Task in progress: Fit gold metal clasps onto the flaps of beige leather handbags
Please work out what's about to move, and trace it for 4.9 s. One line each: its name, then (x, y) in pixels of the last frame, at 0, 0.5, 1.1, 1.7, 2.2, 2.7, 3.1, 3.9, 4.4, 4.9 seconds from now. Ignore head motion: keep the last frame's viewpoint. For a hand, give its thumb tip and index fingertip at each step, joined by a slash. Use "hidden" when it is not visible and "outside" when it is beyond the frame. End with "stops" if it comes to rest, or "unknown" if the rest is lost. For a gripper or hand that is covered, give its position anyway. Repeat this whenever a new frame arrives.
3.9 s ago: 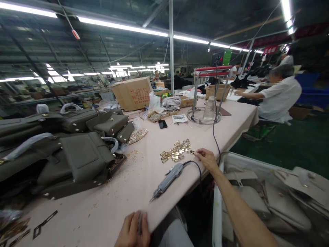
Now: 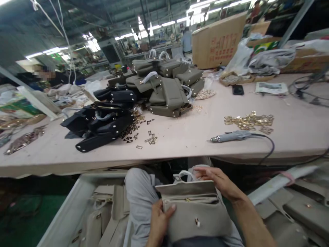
beige leather handbag: (194, 211) (180, 209) (179, 204) (178, 206) (177, 207) (174, 215) (173, 221) (170, 219) (170, 214) (172, 214)
gold metal clasp: hidden hidden hidden (250, 125) (231, 130) (165, 196) (163, 204) (164, 205) (164, 202) (166, 203)
left hand: (176, 206)/(175, 201) (152, 184)/(152, 182) (168, 197)/(166, 193) unknown
right hand: (203, 174)/(193, 172) (189, 185)/(186, 183) (186, 187)/(178, 185) (253, 126)/(248, 124) (228, 134)/(227, 130) (168, 196)/(166, 195) (164, 199)/(162, 199) (164, 198)/(162, 200) (164, 204)/(168, 211) (163, 204)/(166, 212)

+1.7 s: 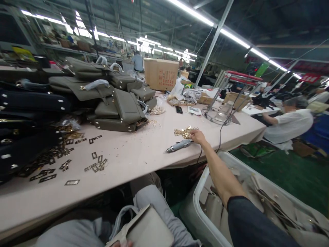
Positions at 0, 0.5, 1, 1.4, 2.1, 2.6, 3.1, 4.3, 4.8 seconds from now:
beige leather handbag: (143, 243) (142, 246) outside outside outside outside outside hidden hidden
gold metal clasp: (191, 135) (182, 141) (124, 240) outside outside outside outside hidden hidden
right hand: (193, 136)/(190, 135) (180, 144)/(180, 141) (129, 237)/(126, 237) (123, 246)/outside (123, 244)/outside outside outside unknown

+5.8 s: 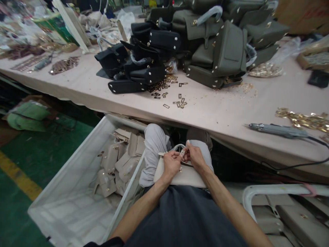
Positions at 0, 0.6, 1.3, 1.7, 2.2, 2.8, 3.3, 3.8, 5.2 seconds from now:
beige leather handbag: (182, 172) (176, 170) (172, 174) (170, 175) (176, 167) (178, 165) (179, 164) (177, 166) (176, 166)
gold metal clasp: (183, 153) (177, 152) (170, 153) (166, 154) (168, 149) (170, 147) (172, 144) (172, 146) (172, 148)
rectangular metal backing plate: (166, 106) (166, 106) (166, 106) (166, 106) (166, 106) (169, 118) (173, 129) (172, 144) (173, 148)
left hand: (185, 153)/(183, 156) (178, 154)/(178, 153) (172, 156)/(173, 158) (168, 155)/(169, 157) (169, 149)/(168, 152) (171, 147)/(169, 149) (172, 146)/(171, 147) (173, 146)/(174, 146) (173, 149)/(174, 146)
right hand: (185, 144)/(183, 154) (176, 150)/(179, 151) (169, 151)/(172, 154) (166, 150)/(169, 153) (165, 116)/(165, 114) (162, 115)/(161, 114) (175, 129)/(174, 127) (172, 139)/(172, 140) (175, 144)/(171, 143)

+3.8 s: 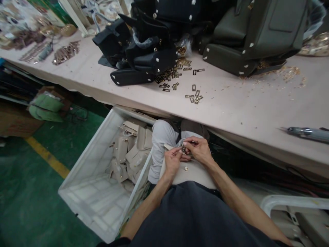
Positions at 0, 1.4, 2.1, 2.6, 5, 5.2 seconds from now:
left hand: (184, 150)/(185, 148) (184, 153)/(185, 148) (184, 154)/(185, 149) (184, 153)/(185, 150) (192, 151)/(194, 155) (192, 151)/(192, 152)
right hand: (184, 143)/(183, 143) (187, 148)/(182, 145) (186, 148)/(183, 146) (183, 147)/(182, 146) (193, 152)/(191, 151) (193, 148)/(188, 146)

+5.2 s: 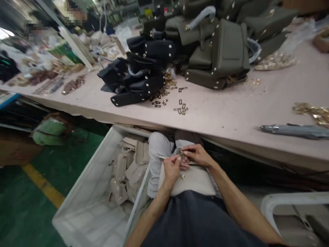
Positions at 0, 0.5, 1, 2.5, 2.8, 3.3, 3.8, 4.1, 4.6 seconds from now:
grey electric screwdriver: (296, 131) (296, 131) (296, 131) (296, 131) (296, 131) (294, 127) (280, 118) (271, 108) (266, 107)
beige leather handbag: (189, 178) (190, 181) (188, 180) (189, 180) (189, 172) stops
right hand: (185, 155)/(182, 154) (183, 155)/(180, 154) (184, 157)/(181, 155) (184, 155)/(180, 153) (256, 125)/(260, 123) (290, 120)/(327, 131) (290, 103)/(292, 105) (278, 95)/(280, 98) (272, 94)/(274, 97)

